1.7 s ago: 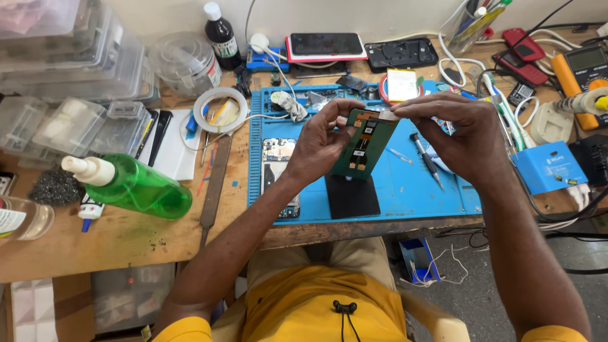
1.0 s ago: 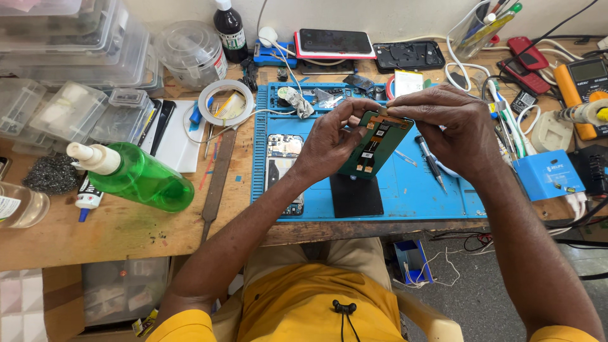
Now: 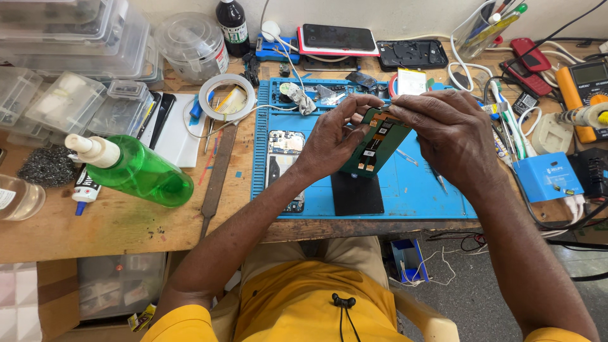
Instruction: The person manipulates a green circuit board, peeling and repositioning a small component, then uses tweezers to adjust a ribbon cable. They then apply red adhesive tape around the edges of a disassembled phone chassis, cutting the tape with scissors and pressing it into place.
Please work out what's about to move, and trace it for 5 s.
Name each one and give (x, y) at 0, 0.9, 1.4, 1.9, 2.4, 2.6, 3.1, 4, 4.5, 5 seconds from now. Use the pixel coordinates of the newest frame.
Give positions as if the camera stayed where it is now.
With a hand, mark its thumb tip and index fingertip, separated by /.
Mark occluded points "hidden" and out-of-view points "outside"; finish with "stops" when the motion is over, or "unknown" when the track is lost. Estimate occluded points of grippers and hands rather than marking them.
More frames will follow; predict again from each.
green phone display panel with ribbon cable: (376, 143) (372, 199) (264, 271) outside outside outside outside hidden hidden hidden
left hand: (367, 129)/(379, 101) (380, 148)/(383, 143) (268, 204)/(272, 198) (43, 317)/(74, 301) outside outside outside unknown
right hand: (416, 125)/(391, 107) (427, 177)/(396, 154) (338, 246)/(271, 223) outside outside outside unknown

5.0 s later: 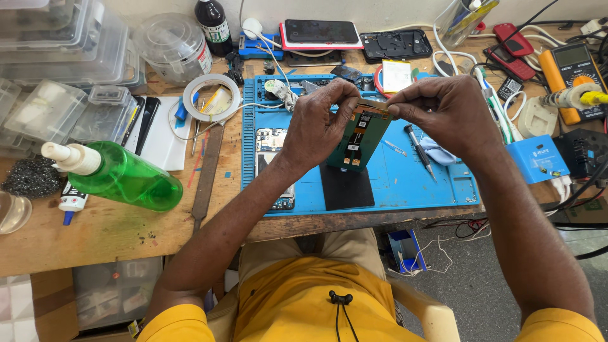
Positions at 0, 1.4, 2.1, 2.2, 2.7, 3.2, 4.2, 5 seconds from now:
green phone display panel with ribbon cable: (360, 136) (283, 117) (273, 103) (272, 103) (268, 100) (256, 99) (210, 99) (156, 95)
left hand: (358, 98)/(357, 99) (271, 69)/(272, 71) (259, 52)/(260, 55) (259, 52)/(260, 55) (257, 47)/(259, 51) (245, 46)/(247, 49) (196, 38)/(195, 37) (152, 57)/(154, 45)
right hand: (392, 111)/(392, 101) (320, 81)/(325, 73) (312, 67)/(315, 57) (310, 67)/(314, 56) (307, 65)/(310, 55) (292, 66)/(296, 56) (249, 64)/(256, 54) (164, 41)/(170, 21)

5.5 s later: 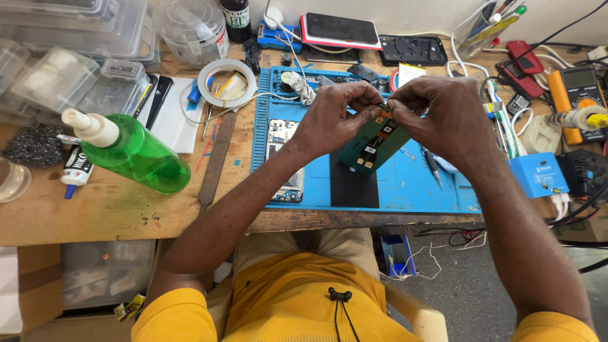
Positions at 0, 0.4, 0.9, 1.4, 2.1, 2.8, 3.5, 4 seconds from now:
green phone display panel with ribbon cable: (375, 140) (381, 142) (403, 132) (416, 120) (435, 101) (452, 99) (435, 110) (411, 152)
left hand: (379, 113)/(381, 105) (388, 111)/(389, 109) (410, 103)/(412, 100) (429, 90)/(427, 89) (440, 74)/(441, 74) (461, 72)/(460, 71) (462, 85)/(463, 82) (436, 142)/(431, 143)
right hand: (391, 106)/(395, 98) (398, 110)/(402, 106) (422, 101)/(424, 100) (436, 90)/(437, 89) (455, 69)/(460, 66) (476, 67)/(477, 65) (530, 93)/(526, 86) (472, 152)/(471, 146)

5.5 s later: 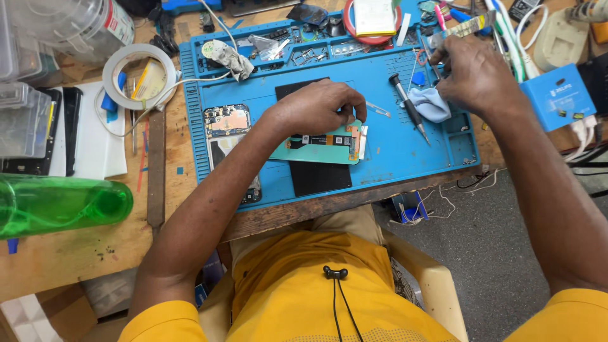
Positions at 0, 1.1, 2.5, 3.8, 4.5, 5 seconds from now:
green phone display panel with ribbon cable: (318, 143) (274, 146) (238, 137) (223, 144) (210, 146) (209, 137)
small metal scissors: (432, 63) (437, 67) (367, 148) (362, 148) (357, 149) (354, 144)
left hand: (347, 118)/(359, 119) (311, 125)/(322, 131) (294, 120)/(299, 123) (281, 123)/(286, 133) (273, 126)/(277, 134) (268, 113)/(277, 122)
right hand: (447, 83)/(440, 61) (442, 89)/(437, 57) (347, 182)/(345, 141) (344, 177)/(326, 145) (341, 180)/(321, 145) (337, 170)/(317, 137)

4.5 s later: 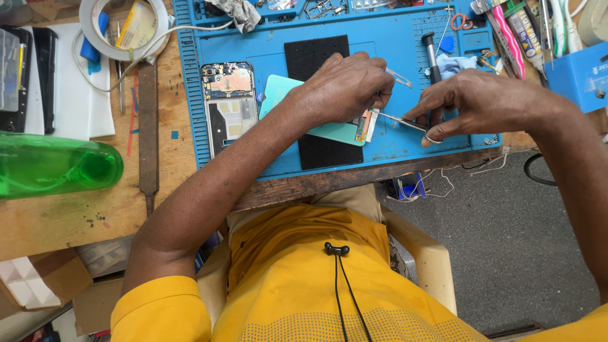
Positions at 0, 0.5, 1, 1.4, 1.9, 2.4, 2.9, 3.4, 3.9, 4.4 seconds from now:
green phone display panel with ribbon cable: (318, 113) (319, 105) (319, 97) (318, 92) (317, 84) (316, 83) (315, 86) (314, 86) (320, 85) (321, 64)
small metal scissors: (410, 124) (409, 119) (411, 113) (413, 109) (414, 104) (413, 102) (413, 106) (413, 107) (416, 104) (438, 52)
left hand: (374, 101)/(376, 107) (372, 90)/(377, 98) (371, 82)/(378, 90) (372, 77)/(377, 84) (373, 69)/(379, 77) (371, 69)/(377, 76) (369, 74)/(377, 78) (369, 77)/(376, 80) (365, 71)/(377, 75) (355, 113)/(386, 42)
right hand: (426, 144)/(407, 118) (425, 137)/(407, 111) (425, 128)/(406, 103) (426, 126)/(408, 97) (426, 118)/(405, 91) (426, 117)/(406, 88) (428, 121)/(408, 93) (430, 120)/(409, 95) (434, 120)/(417, 95) (457, 69)/(456, 54)

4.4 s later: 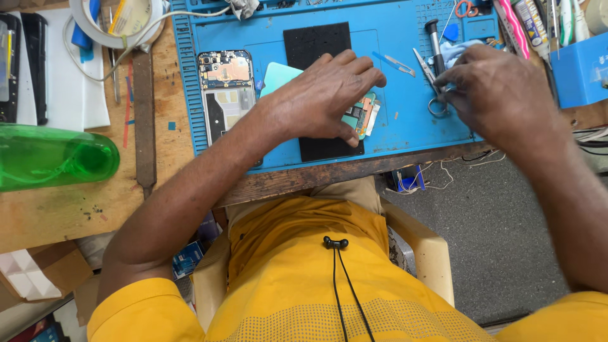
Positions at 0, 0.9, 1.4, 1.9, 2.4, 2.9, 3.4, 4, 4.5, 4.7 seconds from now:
green phone display panel with ribbon cable: (318, 103) (322, 89) (352, 92) (388, 105) (343, 143) (329, 184) (324, 203) (321, 218) (319, 231) (316, 232)
small metal scissors: (430, 81) (424, 137) stops
left hand: (350, 148)/(379, 84) (354, 131)/(382, 77) (394, 123)/(415, 64) (417, 135)/(399, 73) (345, 103)/(353, 83) (332, 156)/(340, 136) (328, 176)/(334, 160) (325, 199)/(332, 182) (322, 211)/(329, 195) (321, 214)/(328, 201)
right hand: (446, 106)/(445, 91) (416, 75)/(408, 55) (440, 81)/(438, 67) (431, 98)/(469, 41) (382, 109)/(379, 83) (348, 146)/(356, 133) (341, 176)/(347, 164) (337, 190)/(345, 181) (333, 208)/(341, 196) (331, 208)/(338, 200)

